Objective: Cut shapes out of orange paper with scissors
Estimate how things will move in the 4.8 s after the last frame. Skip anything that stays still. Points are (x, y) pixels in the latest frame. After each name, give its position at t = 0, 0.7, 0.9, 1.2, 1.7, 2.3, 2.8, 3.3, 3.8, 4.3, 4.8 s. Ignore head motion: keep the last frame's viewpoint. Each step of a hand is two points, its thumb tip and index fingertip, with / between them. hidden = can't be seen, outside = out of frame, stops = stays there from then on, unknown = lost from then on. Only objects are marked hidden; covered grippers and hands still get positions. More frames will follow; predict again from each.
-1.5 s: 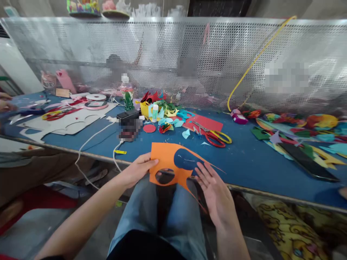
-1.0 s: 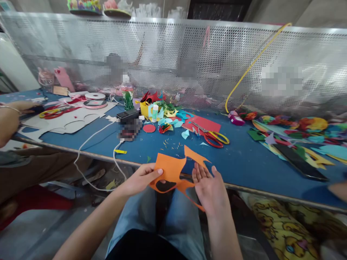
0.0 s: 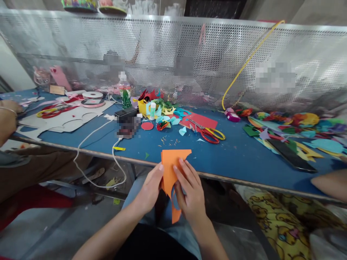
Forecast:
orange paper sheet with cut-out holes: (173, 176) (173, 183) (174, 184) (175, 185) (180, 185) (182, 195) (192, 168) (191, 161) (189, 156) stops
blue and silver drawing compass: (192, 126) (192, 126) (192, 126) (192, 126) (192, 126) (192, 126) (192, 126) (192, 126) (193, 128) (193, 114) (186, 125)
right hand: (178, 181)/(174, 166) (181, 191)/(176, 178) (181, 193)/(176, 178) (184, 202)/(182, 181) (197, 177)/(194, 175) (186, 185)/(187, 184) (186, 140)/(185, 140) (185, 141)/(182, 140) (194, 132)/(196, 132) (200, 108)/(201, 109) (193, 117)/(194, 121)

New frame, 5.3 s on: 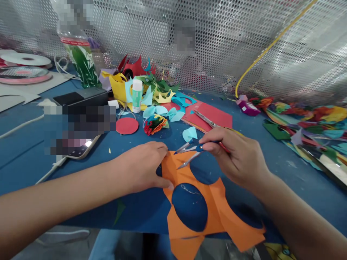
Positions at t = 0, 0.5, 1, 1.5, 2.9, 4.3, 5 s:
right hand: (203, 143)/(201, 146) (197, 140)/(195, 144) (194, 137)/(194, 141) (196, 137)/(197, 140) (199, 145)/(197, 148) (200, 139)/(201, 150) (200, 148)/(196, 146)

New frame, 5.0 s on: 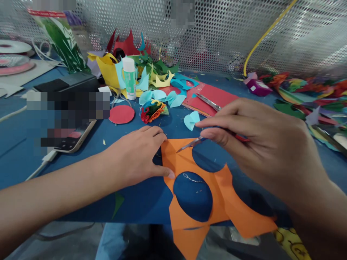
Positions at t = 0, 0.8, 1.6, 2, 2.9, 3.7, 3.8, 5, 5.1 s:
blue and silver drawing compass: (194, 142) (183, 142) (177, 139) (178, 137) (178, 145) (182, 154) (183, 155) (194, 134) (192, 134)
left hand: (177, 172)/(165, 143) (175, 174)/(164, 144) (175, 178)/(162, 147) (176, 176)/(162, 148) (176, 175)/(163, 151) (175, 175)/(165, 149) (175, 176)/(165, 147) (174, 173)/(163, 140) (174, 174)/(163, 141)
right hand: (203, 133)/(198, 131) (194, 123)/(188, 119) (189, 118)/(187, 119) (192, 117)/(190, 116) (191, 124)/(186, 126) (201, 144)/(196, 152) (205, 144)/(198, 155) (213, 128)/(207, 133) (213, 126)/(205, 135)

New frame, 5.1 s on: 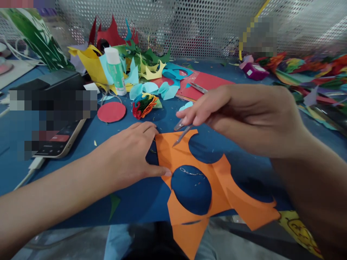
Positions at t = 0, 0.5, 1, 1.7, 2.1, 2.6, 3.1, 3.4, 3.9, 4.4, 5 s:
blue and silver drawing compass: (184, 128) (177, 121) (193, 132) (178, 129) (170, 129) (170, 126) (166, 139) (174, 125) (163, 133) (171, 134) (174, 128)
right hand: (206, 116)/(197, 127) (193, 98)/(187, 104) (214, 124)/(205, 120) (182, 116)/(204, 125) (171, 106)/(182, 115) (165, 105)/(191, 120) (175, 122)/(182, 133) (166, 106)/(184, 118) (156, 120)/(175, 130) (176, 115)/(177, 120) (185, 105)/(179, 118)

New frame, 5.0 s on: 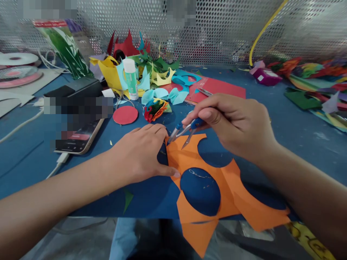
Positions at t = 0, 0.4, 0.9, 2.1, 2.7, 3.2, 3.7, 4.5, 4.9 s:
blue and silver drawing compass: (185, 131) (186, 130) (186, 130) (185, 158) (189, 130) (179, 133) (184, 152) (183, 138) (170, 137)
right hand: (197, 110)/(190, 121) (198, 108)/(191, 120) (197, 109)/(192, 120) (171, 143)/(172, 148) (183, 115)/(204, 117) (171, 122)/(184, 127) (192, 158)/(194, 159) (188, 129)/(199, 133) (176, 136)/(185, 142)

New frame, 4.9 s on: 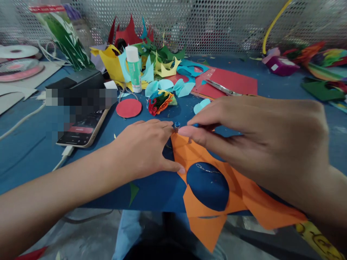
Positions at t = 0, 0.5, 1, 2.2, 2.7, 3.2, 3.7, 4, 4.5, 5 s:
blue and silver drawing compass: (178, 129) (192, 149) (215, 136) (205, 117) (215, 136) (213, 129) (198, 135) (208, 129) (222, 128) (226, 122)
left hand: (184, 168)/(171, 136) (184, 167)/(173, 142) (184, 170)/(172, 132) (182, 165)/(171, 132) (181, 169)/(171, 133) (182, 168)/(175, 135) (185, 157)/(173, 135) (187, 155)/(175, 152) (199, 170)/(206, 167) (198, 169)/(205, 166)
right hand: (184, 127)/(193, 134) (213, 160)/(209, 163) (238, 111)/(223, 120) (221, 99)/(210, 94) (235, 125)/(233, 122) (233, 106)/(224, 107) (211, 125)/(199, 137) (211, 113)/(194, 119) (228, 107)/(226, 115) (246, 96)/(228, 113)

